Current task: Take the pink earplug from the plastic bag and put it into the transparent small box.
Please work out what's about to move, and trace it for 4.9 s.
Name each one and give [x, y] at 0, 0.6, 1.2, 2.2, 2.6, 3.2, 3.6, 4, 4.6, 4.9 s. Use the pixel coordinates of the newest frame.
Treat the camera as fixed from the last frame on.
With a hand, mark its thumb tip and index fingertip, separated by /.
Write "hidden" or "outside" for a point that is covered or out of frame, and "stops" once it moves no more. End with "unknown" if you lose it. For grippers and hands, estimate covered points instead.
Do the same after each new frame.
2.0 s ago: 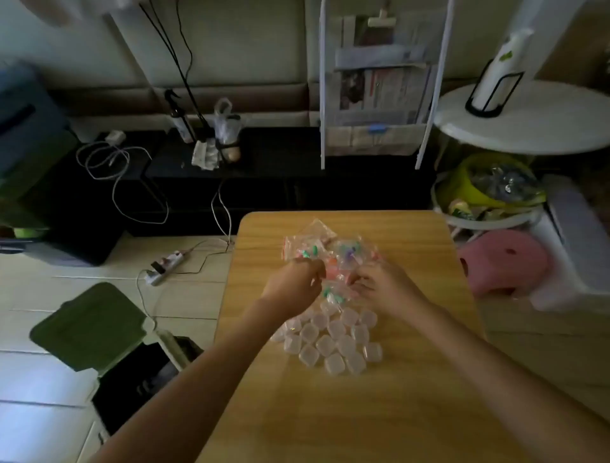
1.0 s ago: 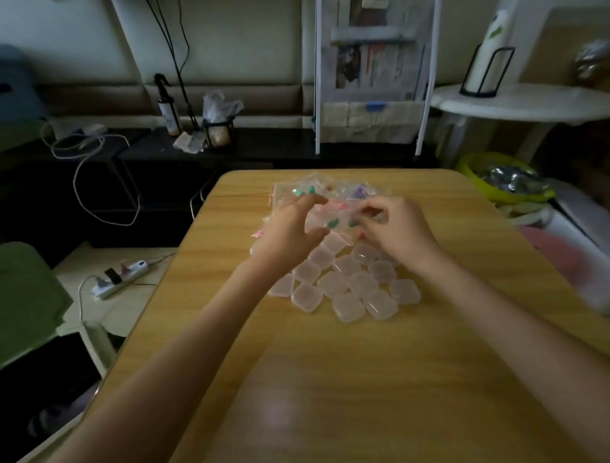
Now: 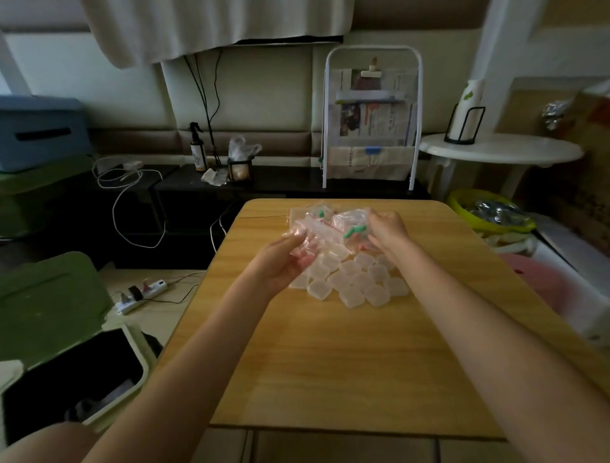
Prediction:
clear zip bag for pink earplugs: [310, 241] [347, 258] [408, 259] [385, 288] [380, 293] [378, 298] [392, 293] [391, 288] [397, 293] [393, 296]
pair of pink earplugs: [303, 256] [347, 258] [391, 261] hidden hidden hidden [373, 292] [371, 270] [375, 283] [377, 286]
clear zip bag with green earplugs: [353, 230] [335, 243] stops
left hand: [307, 238]/[313, 237] [336, 263]/[330, 250] [336, 304]/[352, 286] [382, 295]/[381, 312] [386, 294]/[372, 314] [374, 293]/[365, 306] [394, 306]/[386, 316] [358, 274]/[362, 280] [367, 293]/[361, 282] [378, 291]/[372, 290]
right hand: [368, 213]/[369, 219] [365, 239]/[359, 244] [430, 260]/[434, 262] [381, 288]/[384, 304] [379, 295]/[383, 308] [385, 295]/[394, 303] [386, 304]/[370, 284] [385, 293]/[384, 272] [390, 296]/[390, 281] [381, 296]/[377, 280]

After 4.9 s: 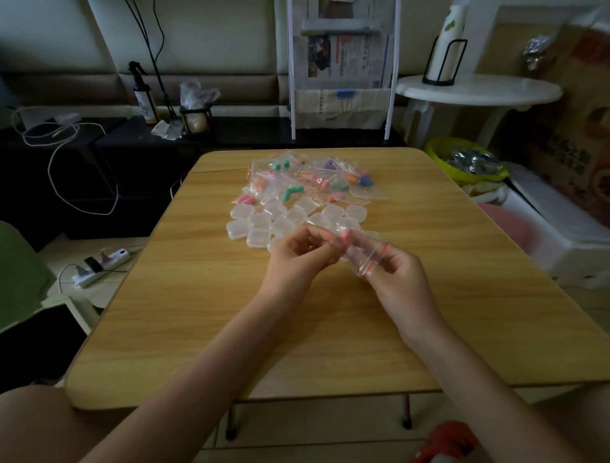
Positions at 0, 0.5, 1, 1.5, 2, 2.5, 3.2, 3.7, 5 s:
clear zip bag for pink earplugs: [360, 249] [361, 251] [362, 248] [355, 256] [337, 247] [344, 241] [348, 231] [395, 208] [401, 212]
pair of pink earplugs: [343, 239] [351, 244] [350, 242] [348, 247] [355, 246] hidden hidden hidden [393, 249]
small transparent box: [300, 256] [300, 256] [300, 256] [300, 256] [300, 256] [300, 256] hidden hidden [347, 242]
left hand: [345, 245]/[337, 244] [345, 252]/[334, 244] [342, 242]/[334, 245] [334, 242]/[328, 235] [303, 230]/[297, 231] [291, 241]/[316, 230] [324, 242]/[330, 211] [318, 251]/[315, 232] [341, 238]/[351, 227]
right hand: [347, 250]/[343, 233] [348, 248]/[344, 237] [353, 243]/[347, 240] [340, 263]/[338, 243] [349, 247]/[341, 241] [382, 260]/[369, 261] [370, 220]/[368, 230] [423, 184]/[423, 222] [350, 243]/[343, 221]

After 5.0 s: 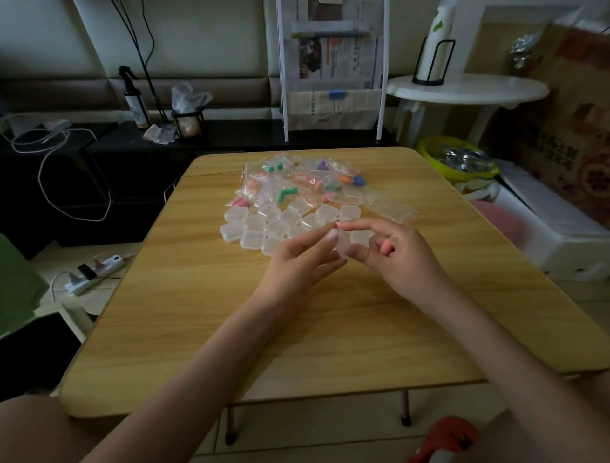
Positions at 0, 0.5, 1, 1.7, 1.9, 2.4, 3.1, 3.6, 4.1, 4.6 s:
pair of pink earplugs: [386, 247] [374, 258] [370, 259] [370, 261] hidden hidden hidden [352, 242] [344, 253] [339, 253]
small transparent box: [340, 242] [344, 251] [341, 252] [332, 249] [335, 250] [345, 252] [341, 246] [338, 252] stops
left hand: [335, 237]/[345, 227] [335, 246]/[346, 246] [336, 246]/[349, 249] [324, 234]/[340, 239] [328, 238]/[343, 236] [334, 244]/[350, 246] [341, 251]/[346, 233] [338, 254]/[341, 236] [347, 262]/[348, 237] [346, 259]/[348, 244]
right hand: [343, 242]/[336, 221] [333, 259]/[333, 234] [325, 269]/[343, 241] [332, 248]/[343, 250] [348, 241]/[338, 235] [357, 234]/[346, 234] [382, 235]/[383, 230] [350, 243]/[345, 231] [347, 247]/[347, 247] [339, 253]/[338, 246]

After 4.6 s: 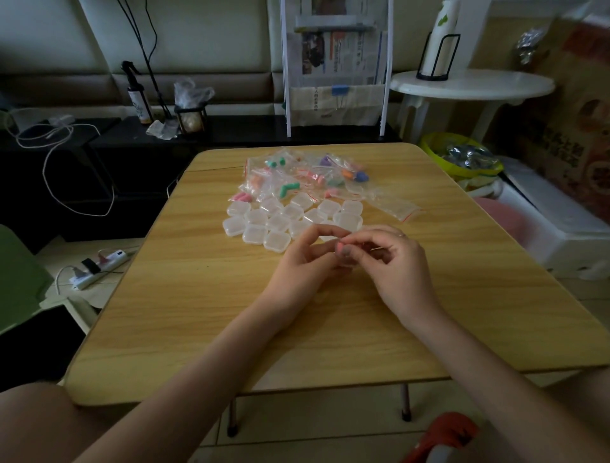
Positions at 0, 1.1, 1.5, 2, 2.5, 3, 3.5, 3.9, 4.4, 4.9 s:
pair of pink earplugs: [340, 247] [340, 249] [341, 253] [343, 251] [347, 242] [341, 241] [395, 217] [412, 236] hidden hidden
small transparent box: [342, 249] [339, 249] [341, 252] [343, 249] [347, 241] [341, 241] [395, 217] [412, 236] hidden hidden
small transparent box: [365, 235] [365, 235] [365, 235] [365, 235] [365, 235] [365, 235] [365, 235] [365, 235] [365, 233] [335, 220]
left hand: [348, 253]/[349, 238] [335, 246]/[333, 238] [336, 247]/[324, 237] [334, 240]/[330, 232] [336, 241]/[343, 228] [341, 247]/[330, 227] [326, 254]/[332, 234] [316, 259]/[330, 240] [347, 254]/[349, 232] [329, 220]/[337, 210]
right hand: [341, 247]/[340, 240] [348, 241]/[347, 240] [345, 244]/[347, 236] [362, 229]/[343, 214] [341, 241]/[342, 228] [342, 248]/[341, 239] [392, 229]/[393, 194] [406, 240]/[399, 221] [366, 242]/[358, 218] [330, 234]/[322, 202]

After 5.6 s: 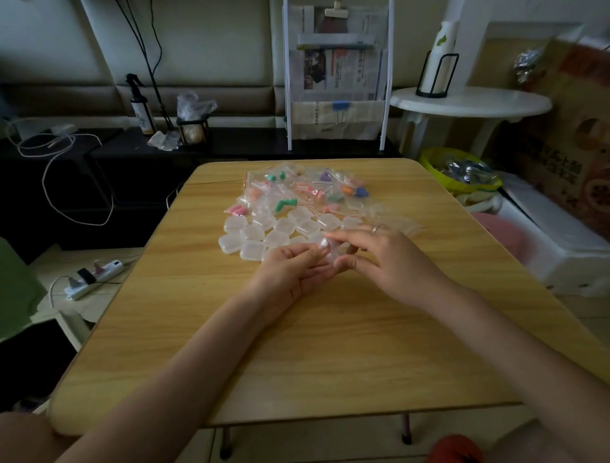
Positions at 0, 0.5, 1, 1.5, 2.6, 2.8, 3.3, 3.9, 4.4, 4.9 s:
small transparent box: [335, 251] [345, 259] [333, 263] [316, 286] stops
clear zip bag for pink earplugs: [344, 208] [344, 208] [344, 208] [309, 210] [309, 253] [296, 267] [293, 271] [297, 259] [305, 253] [299, 251]
pair of pink earplugs: [330, 208] [330, 208] [330, 208] hidden hidden hidden [290, 291] hidden hidden hidden
left hand: [327, 245]/[341, 252] [341, 256]/[359, 264] [328, 259]/[333, 242] [299, 250]/[299, 234] [310, 242]/[310, 243] [298, 255]/[296, 259] [288, 250]/[292, 282] [296, 252]/[285, 287] [299, 268]/[286, 292] [297, 256]/[283, 286]
right hand: [333, 260]/[322, 232] [355, 227]/[340, 216] [346, 221]/[333, 213] [304, 206]/[313, 207] [306, 255]/[318, 258] [297, 260]/[308, 267] [291, 257]/[299, 279] [299, 255]/[312, 266] [323, 242]/[329, 255] [311, 267]/[285, 260]

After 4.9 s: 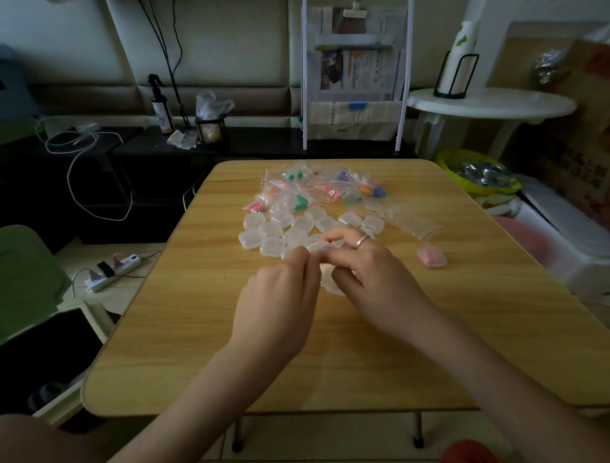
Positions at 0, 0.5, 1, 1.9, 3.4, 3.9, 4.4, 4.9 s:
small transparent box: [333, 282] [333, 282] [333, 282] [333, 282] [333, 282] [333, 282] [333, 282] [343, 290]
clear zip bag for pink earplugs: [320, 248] [321, 230] [324, 244] [337, 262] [305, 243] [287, 245] stops
pair of pink earplugs: hidden [301, 235] [303, 252] [323, 256] [343, 242] [351, 244] [341, 286] [340, 288]
left hand: [322, 253]/[306, 282] [284, 222]/[283, 230] [294, 242]/[288, 239] [313, 260]/[289, 248] [275, 259]/[272, 248] [264, 249]/[263, 240] [329, 283]/[340, 267] [337, 288]/[331, 289]
right hand: [333, 264]/[306, 257] [328, 246]/[316, 212] [318, 262]/[306, 236] [316, 266]/[310, 251] [343, 247]/[343, 234] [352, 252]/[348, 234] [339, 288]/[327, 273] [349, 284]/[331, 264]

